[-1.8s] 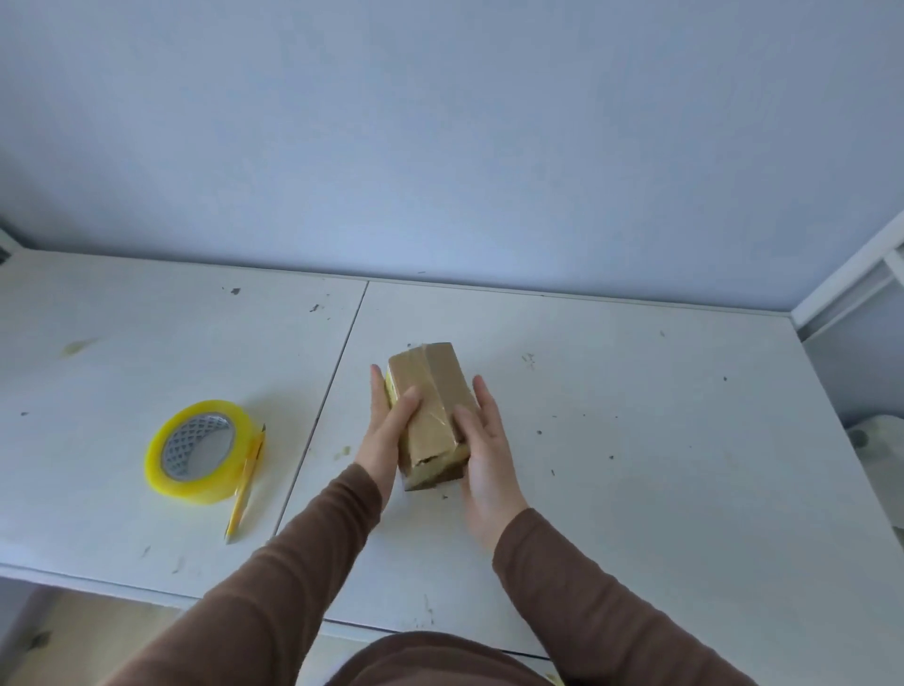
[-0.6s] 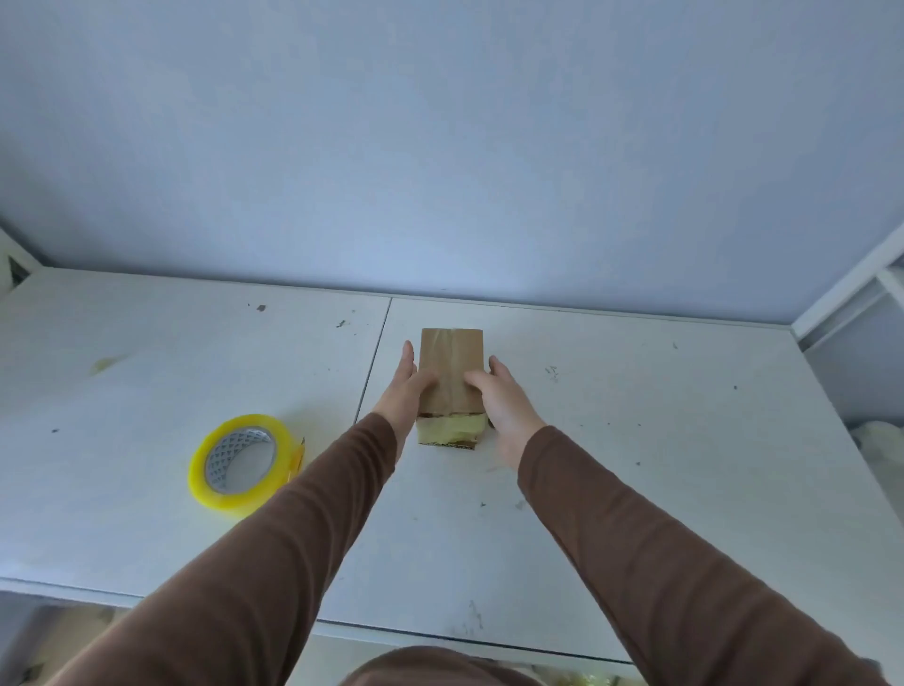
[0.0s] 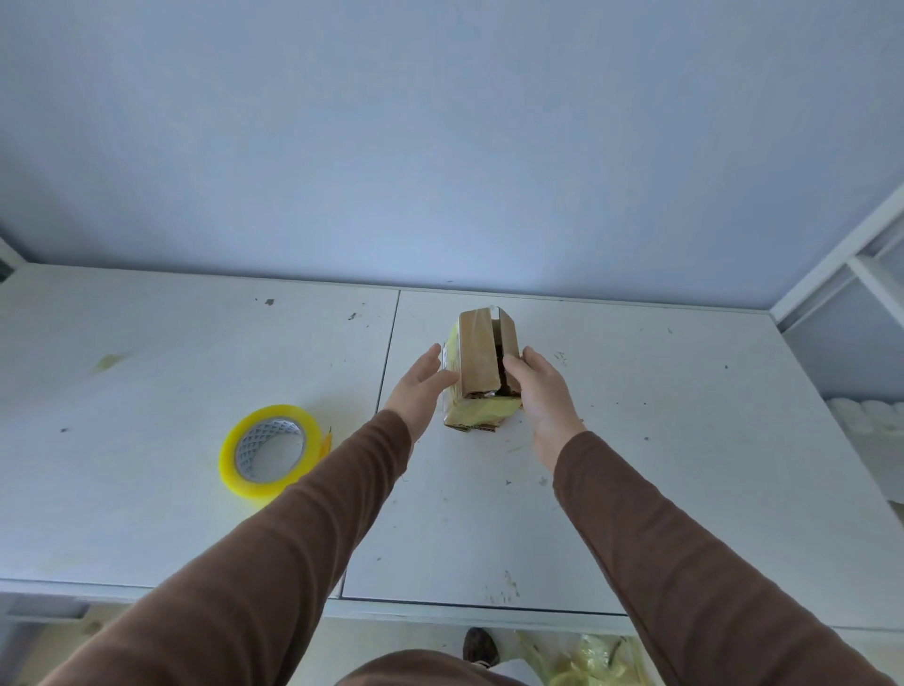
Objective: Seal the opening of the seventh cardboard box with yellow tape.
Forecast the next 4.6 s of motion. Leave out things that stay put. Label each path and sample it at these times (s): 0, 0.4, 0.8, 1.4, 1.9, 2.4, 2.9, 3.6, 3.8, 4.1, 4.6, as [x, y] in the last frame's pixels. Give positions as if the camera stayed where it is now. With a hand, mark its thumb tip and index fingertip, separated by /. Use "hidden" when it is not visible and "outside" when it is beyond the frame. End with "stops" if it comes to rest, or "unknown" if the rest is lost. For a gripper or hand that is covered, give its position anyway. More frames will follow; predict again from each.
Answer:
yellow tape roll: [273, 451] [273, 451] [268, 440] [339, 476] [371, 496] [372, 493] [430, 517] [491, 459] [477, 457] stops
yellow utility knife: [326, 444] [326, 444] [326, 444] [369, 451] [362, 405] [444, 369] [484, 518] [534, 430] [520, 424] [499, 431] [491, 422]
left hand: [455, 375]/[441, 345] [399, 399]/[402, 367] [319, 480]/[322, 403] [367, 453]/[342, 408] [378, 453]/[380, 436] [381, 439]/[362, 444] [445, 313]/[452, 337] [482, 301]/[487, 318] [470, 297]/[480, 314] [469, 298]/[479, 314] [465, 329]/[477, 326]
right hand: [504, 362]/[510, 376] [473, 370]/[480, 334] [326, 477]/[326, 465] [361, 419]/[371, 420] [348, 410]/[367, 407] [415, 359]/[449, 402] [452, 470]/[456, 421] [513, 400]/[497, 384] [497, 394]/[481, 382] [475, 412]/[470, 396] [471, 412]/[464, 410]

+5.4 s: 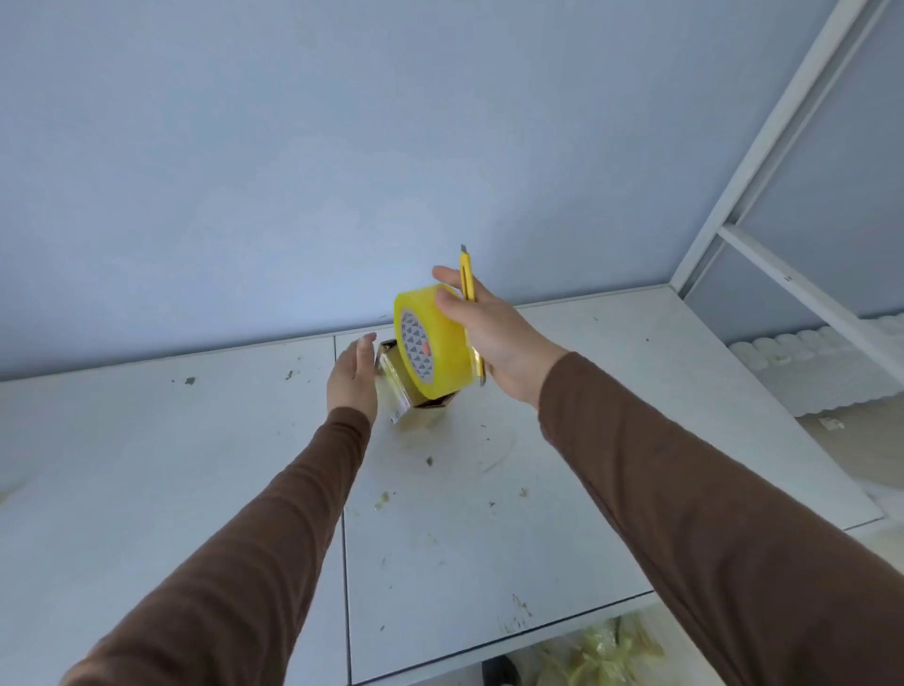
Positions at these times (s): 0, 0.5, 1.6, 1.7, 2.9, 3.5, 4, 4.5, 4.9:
small cardboard box: [405, 393] [406, 384] [394, 382] [393, 393] [422, 378] stops
yellow tape roll: [431, 341] [402, 322] [431, 400] [425, 392] [434, 502] [439, 501] [437, 500] [425, 509] [368, 525]
yellow utility knife: [472, 311] [430, 287] [471, 381] [469, 376] [447, 464] [481, 414] [448, 422] [446, 404] [396, 413]
left hand: [369, 341]/[382, 349] [439, 398]/[375, 343] [381, 377]/[364, 339] [379, 371]/[385, 360] [395, 406]/[451, 389] [423, 439]/[431, 450] [427, 442]/[432, 445] [428, 449]/[433, 449] [378, 485]/[388, 459]
right hand: [436, 294]/[431, 277] [394, 265]/[387, 272] [443, 372]/[435, 337] [441, 368]/[435, 337] [431, 456]/[427, 426] [463, 425]/[483, 417] [454, 418]/[459, 418] [474, 409]/[435, 389] [400, 418]/[392, 437]

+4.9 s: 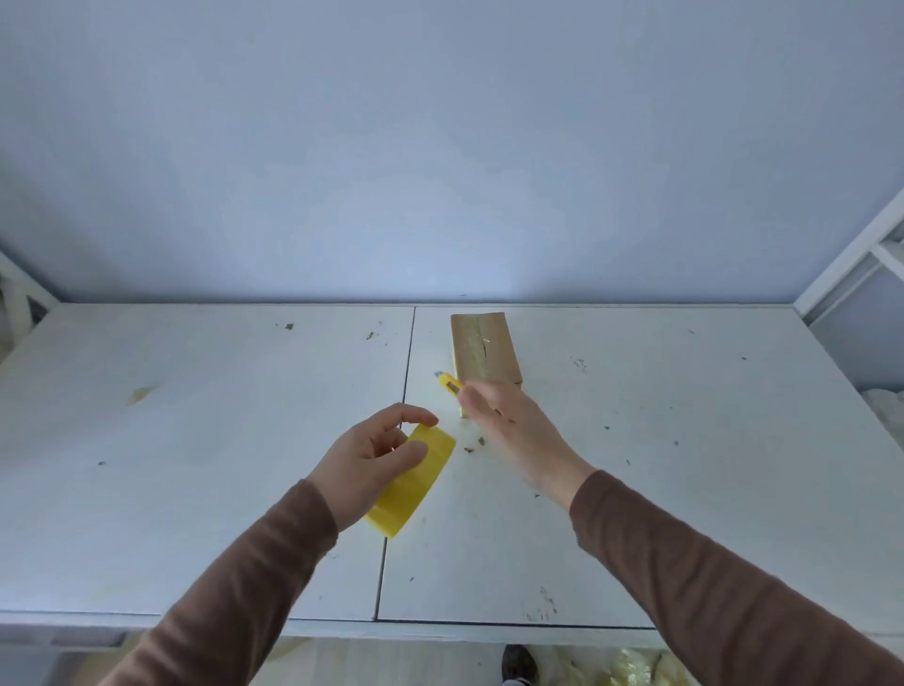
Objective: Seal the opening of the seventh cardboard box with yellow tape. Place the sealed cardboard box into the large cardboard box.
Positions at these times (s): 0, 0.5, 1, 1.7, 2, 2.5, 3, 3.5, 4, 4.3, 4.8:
small cardboard box: [484, 359] [484, 359] [484, 359] [479, 363] [477, 362] [504, 389] [499, 391] [495, 382] [494, 390] [485, 382] [173, 444]
yellow tape roll: [411, 481] [355, 449] [297, 458] stops
yellow utility knife: [453, 385] [385, 433] [357, 453] stops
left hand: [426, 446]/[439, 426] [355, 457]/[324, 378] [341, 479]/[324, 400] [481, 387]/[473, 348] [481, 394]/[474, 350] [501, 381]/[503, 360] [472, 361]/[461, 366] [461, 379]/[463, 352] [486, 386]/[477, 375] [476, 381]/[473, 365] [151, 473]/[123, 442]
right hand: [456, 389]/[445, 405] [383, 432]/[391, 439] [369, 435]/[364, 437] [491, 387]/[488, 363] [490, 393]/[488, 362] [541, 369]/[515, 347] [526, 365]/[543, 355] [539, 362]/[533, 358] [520, 385]/[516, 374] [511, 377]/[504, 358] [197, 447]/[198, 413]

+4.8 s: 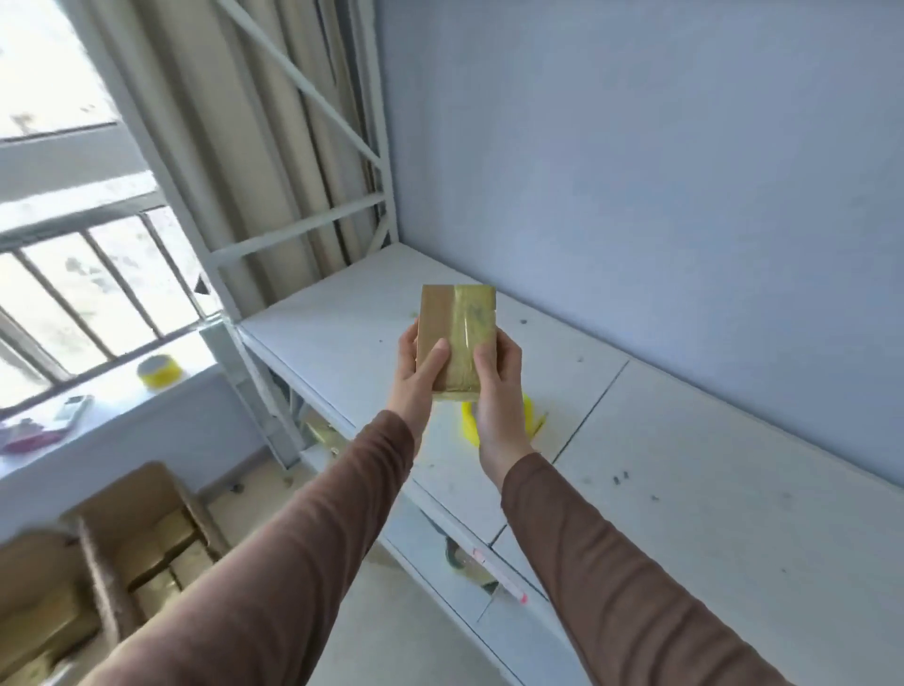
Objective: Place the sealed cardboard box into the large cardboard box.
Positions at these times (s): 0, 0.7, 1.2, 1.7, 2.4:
small cardboard box: [458, 339] [90, 471] outside outside outside
left hand: [450, 345]/[435, 324] [80, 488]/[70, 459] outside outside outside
right hand: [475, 346]/[481, 330] [110, 468]/[133, 449] outside outside outside

